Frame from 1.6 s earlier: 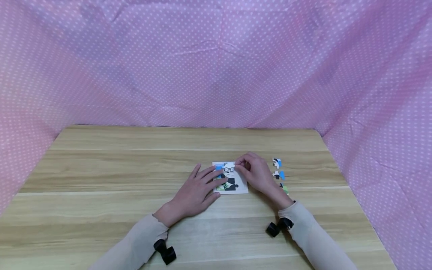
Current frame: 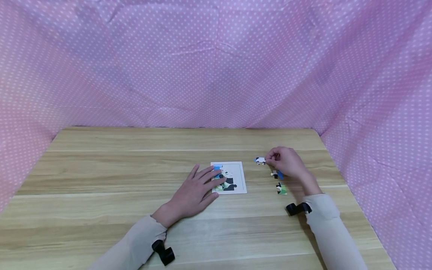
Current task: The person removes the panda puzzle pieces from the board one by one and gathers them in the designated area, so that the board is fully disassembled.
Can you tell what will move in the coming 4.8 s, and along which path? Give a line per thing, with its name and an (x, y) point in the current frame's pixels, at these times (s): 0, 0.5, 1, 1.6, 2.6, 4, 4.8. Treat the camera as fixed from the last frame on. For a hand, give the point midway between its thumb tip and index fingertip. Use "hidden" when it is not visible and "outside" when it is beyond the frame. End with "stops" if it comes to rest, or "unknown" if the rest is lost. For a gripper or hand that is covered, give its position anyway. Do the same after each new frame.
right hand: (267, 162) (262, 163) (264, 163) (261, 162) (233, 173) (227, 179) (227, 179)

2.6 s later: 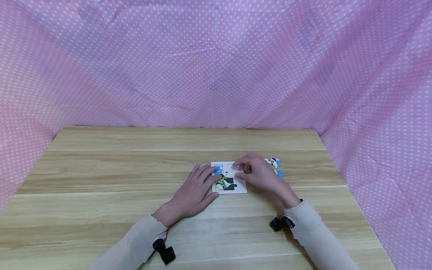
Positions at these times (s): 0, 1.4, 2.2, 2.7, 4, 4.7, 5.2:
puzzle piece with panda's face and chest: (228, 178) (228, 178) (228, 177) (228, 176) (228, 176) (238, 172) (250, 172)
right hand: (233, 172) (227, 179) (227, 179) (227, 179) (228, 176) (240, 172) (252, 174)

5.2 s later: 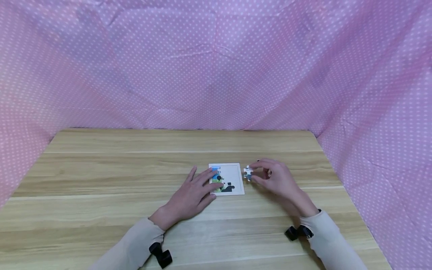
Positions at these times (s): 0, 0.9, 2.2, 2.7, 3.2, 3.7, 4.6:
puzzle piece with panda's face and chest: (248, 173) (262, 175) stops
right hand: (250, 175) (264, 177) (263, 178) (261, 179) (252, 182) (241, 185) (231, 189)

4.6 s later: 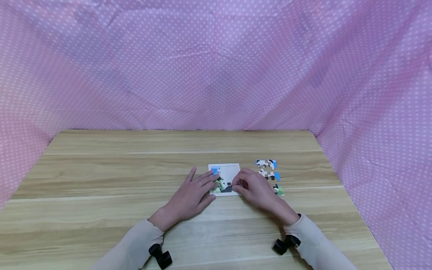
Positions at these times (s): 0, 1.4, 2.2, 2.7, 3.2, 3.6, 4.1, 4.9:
puzzle piece with panda's black leg: (227, 190) (253, 184) (264, 188) stops
right hand: (231, 189) (259, 187) (271, 191) (273, 191) (270, 191) (268, 192) (268, 191) (257, 184)

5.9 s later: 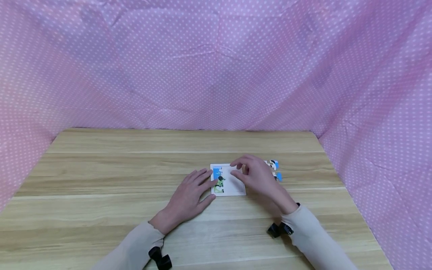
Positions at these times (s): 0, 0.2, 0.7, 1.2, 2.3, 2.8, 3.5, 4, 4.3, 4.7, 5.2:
blue sky corner puzzle piece: (217, 172) (217, 172) (217, 172) (217, 172) (217, 171) (217, 172) (224, 165) (239, 162) (245, 163) (250, 163) (251, 164)
right hand: (229, 171) (223, 172) (218, 172) (218, 173) (218, 171) (219, 172) (226, 166) (241, 163) (247, 165) (252, 164) (254, 165)

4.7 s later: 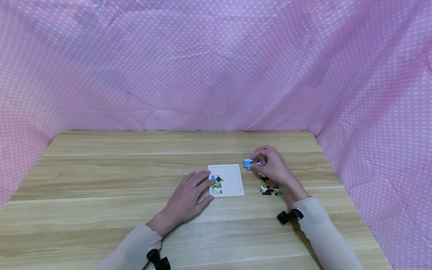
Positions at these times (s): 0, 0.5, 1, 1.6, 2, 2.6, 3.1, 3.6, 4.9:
blue and green puzzle piece with black paw: (217, 180) (217, 180) (217, 180) (217, 180) (217, 180) (217, 180) (216, 180) (217, 180) (227, 173)
right hand: (250, 165) (252, 165) (251, 165) (242, 165) (229, 174) (219, 180) (218, 182) (220, 181) (231, 175)

